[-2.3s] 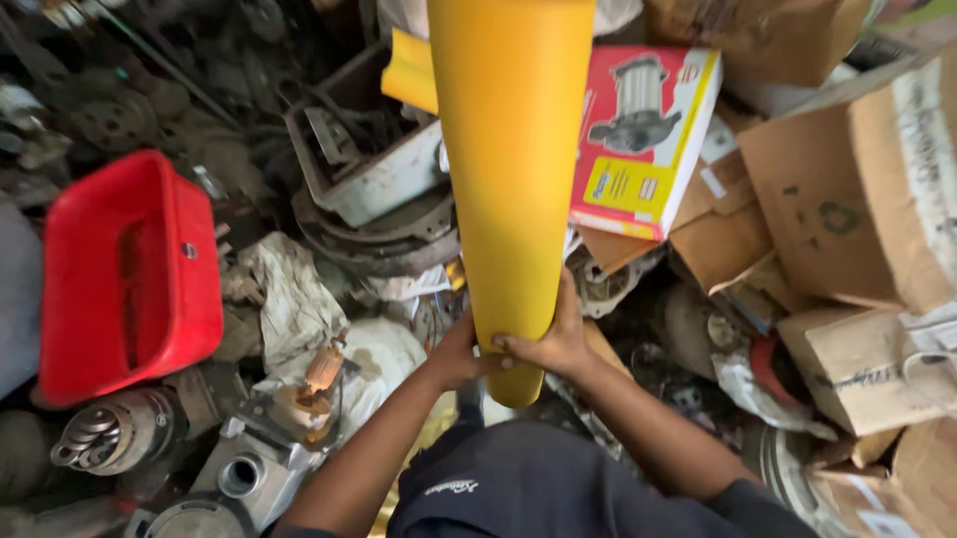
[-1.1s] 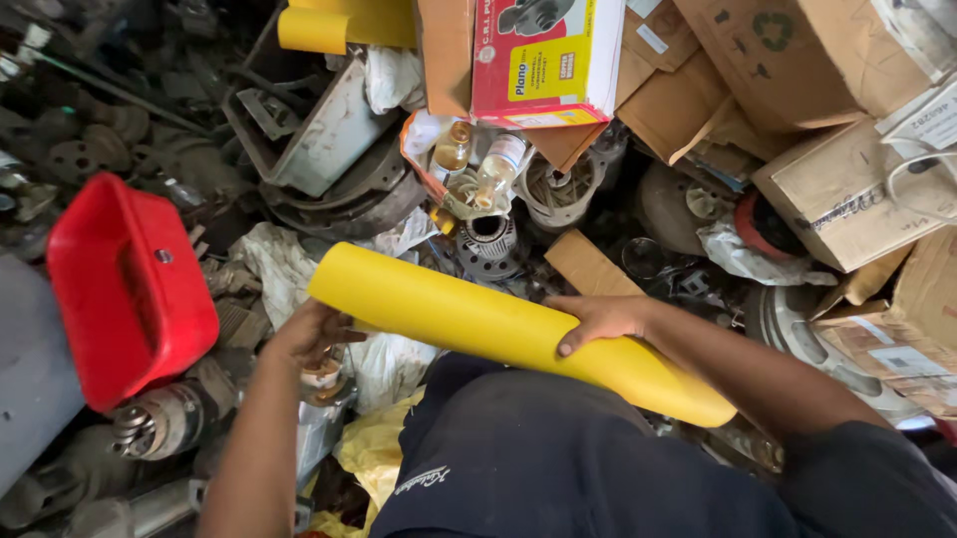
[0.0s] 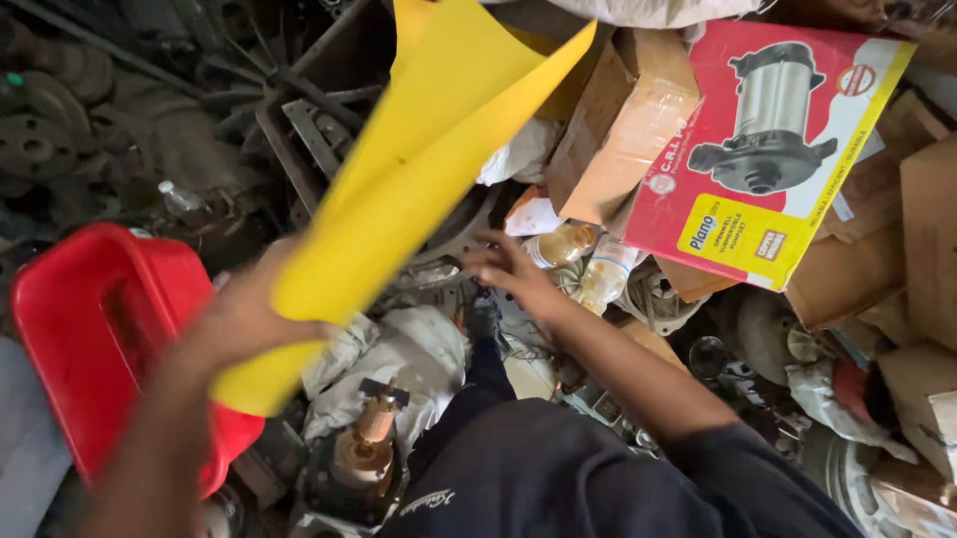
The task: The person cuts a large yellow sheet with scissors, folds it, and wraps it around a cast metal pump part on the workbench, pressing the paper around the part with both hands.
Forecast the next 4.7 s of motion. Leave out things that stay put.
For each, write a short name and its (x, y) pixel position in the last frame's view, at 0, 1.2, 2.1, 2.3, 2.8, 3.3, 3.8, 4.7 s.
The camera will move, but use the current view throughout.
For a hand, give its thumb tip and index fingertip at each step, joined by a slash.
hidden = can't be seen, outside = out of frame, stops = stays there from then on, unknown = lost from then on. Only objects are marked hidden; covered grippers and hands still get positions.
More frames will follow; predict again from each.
rolled yellow sheet: (392, 202) (449, 20) (653, 187) hidden hidden hidden hidden hidden
left hand: (333, 333)/(299, 237) (444, 42)/outside (693, 494)/(723, 465) outside outside outside outside outside
right hand: (482, 271)/(475, 234) (559, 307)/(565, 257) (670, 529)/(690, 515) outside outside outside outside outside

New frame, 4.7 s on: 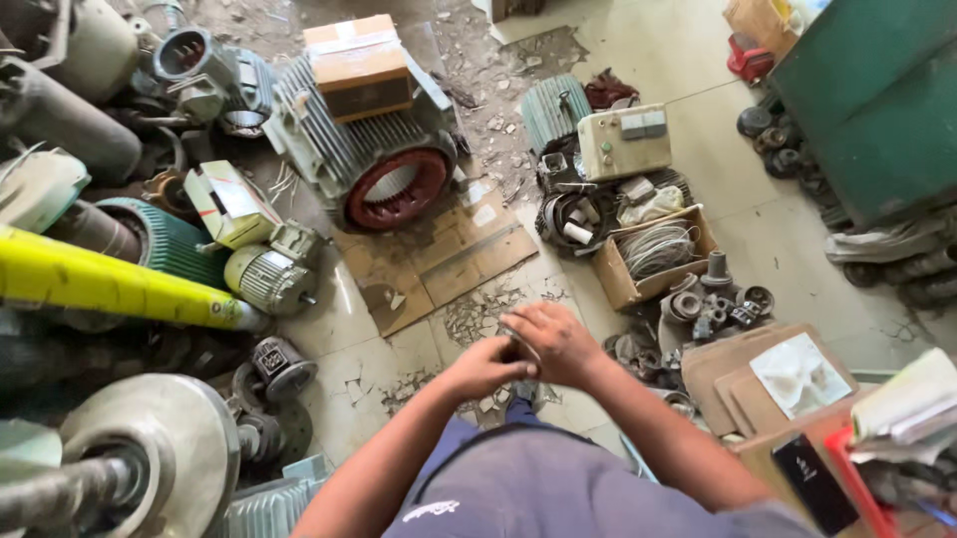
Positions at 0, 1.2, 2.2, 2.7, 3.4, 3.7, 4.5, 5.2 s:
left hand: (534, 368)/(527, 364) outside outside outside outside outside outside outside
right hand: (520, 356)/(502, 316) outside outside outside outside outside outside outside

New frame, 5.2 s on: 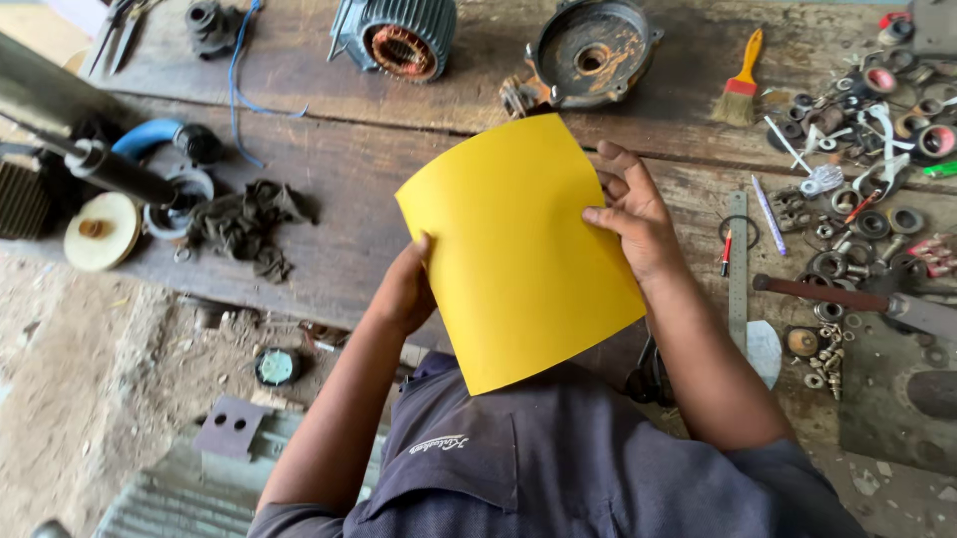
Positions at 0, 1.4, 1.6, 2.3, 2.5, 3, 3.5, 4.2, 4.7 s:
square yellow sheet: (519, 251) (793, 108) (784, 156) (611, 196) (524, 220) (491, 207) (493, 214) (587, 278) (516, 228)
round cast metal pump housing: (591, 57) (595, 64) (558, 107) (482, 209) (437, 225) hidden hidden (404, 219) (404, 219)
left hand: (430, 238)/(455, 227) (566, 142)/(551, 103) (518, 183)/(512, 148) (446, 265)/(451, 220) (448, 260)/(449, 213) (453, 218)/(432, 217) (448, 224)/(432, 218) (376, 291)/(419, 262) (463, 249)/(476, 242)
right hand: (594, 214)/(600, 148) (807, 175)/(852, 152) (804, 222)/(852, 200) (643, 240)/(663, 186) (585, 219)/(591, 182) (567, 205)/(581, 186) (569, 219)/(581, 196) (629, 252)/(633, 226) (596, 208)/(627, 178)

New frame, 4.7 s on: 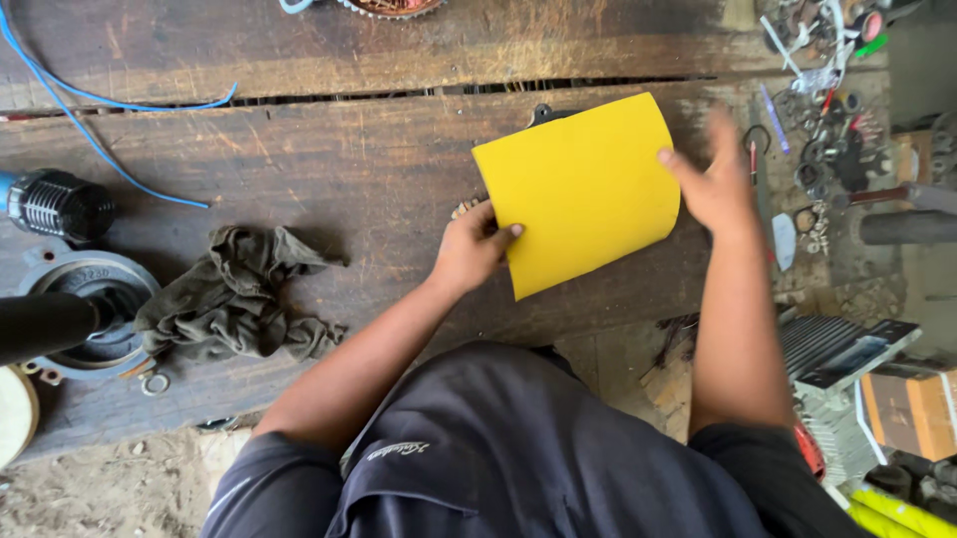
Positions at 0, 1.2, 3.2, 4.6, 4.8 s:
square yellow sheet: (580, 191) (552, 177) (551, 182) (544, 182) (542, 180)
left hand: (519, 227)/(519, 212) (579, 227)/(560, 160) unknown
right hand: (660, 151)/(683, 113) (614, 158)/(626, 137) (617, 172)/(635, 123) (614, 181)/(621, 172) (616, 182)/(622, 176)

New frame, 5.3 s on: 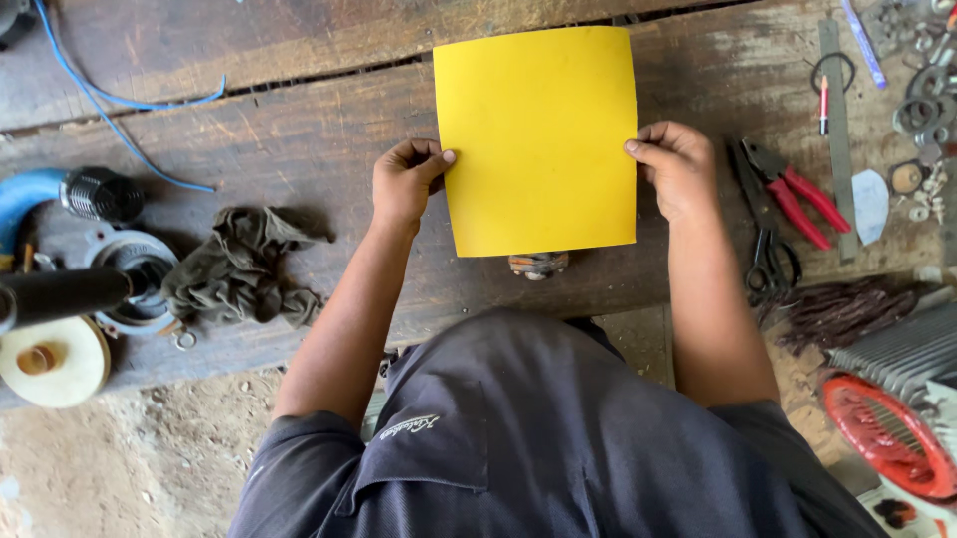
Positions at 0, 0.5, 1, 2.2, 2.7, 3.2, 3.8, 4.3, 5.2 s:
square yellow sheet: (537, 142) (532, 141) (527, 142) (526, 140) (522, 139) (514, 141) (512, 141) (517, 141) (523, 138)
left hand: (448, 152)/(442, 156) (447, 163)/(454, 140) (533, 230)/(503, 148) (529, 223)/(515, 153) (526, 197)/(512, 155) (523, 206)/(540, 135) (545, 241)/(542, 140) (550, 237)/(543, 142) (554, 229)/(545, 139)
right hand: (630, 142)/(634, 135) (617, 141)/(622, 135) (611, 145)/(617, 138) (603, 144)/(611, 112) (599, 146)/(613, 99) (591, 147)/(604, 100) (587, 147)/(601, 100) (593, 148)/(610, 94) (596, 154)/(615, 104)

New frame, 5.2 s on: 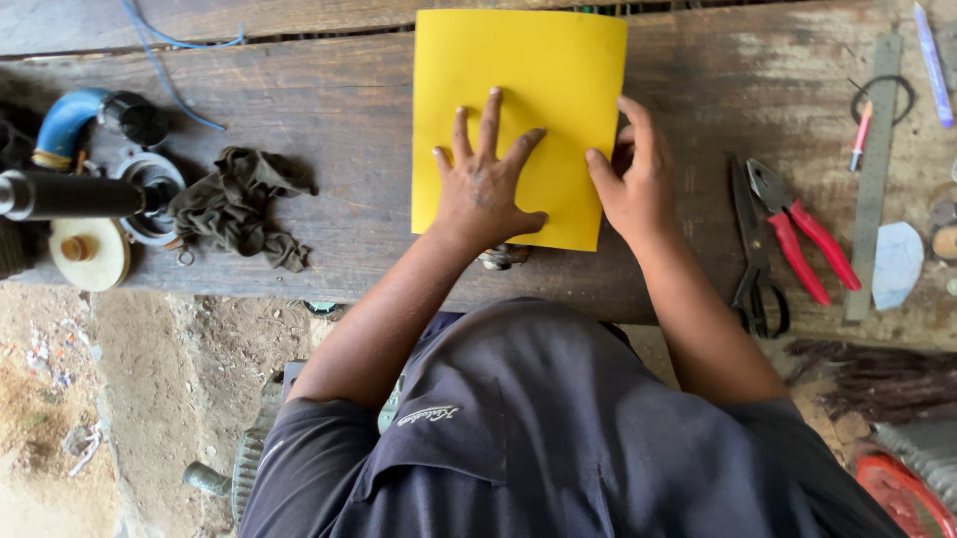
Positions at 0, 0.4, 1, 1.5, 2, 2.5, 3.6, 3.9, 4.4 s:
left hand: (536, 227)/(540, 132) (548, 218)/(543, 122) (536, 205)/(539, 118) (542, 211)/(540, 118) (528, 213)/(536, 123) (539, 213)/(539, 125) (539, 206)/(540, 126) (523, 198)/(532, 125) (510, 184)/(533, 124)
right hand: (593, 156)/(618, 104) (543, 229)/(546, 219) (545, 236)/(546, 220) (552, 215)/(555, 211) (549, 220)/(553, 216) (551, 219)/(559, 206) (549, 212)/(563, 187) (537, 199)/(548, 187) (556, 217)/(554, 204)

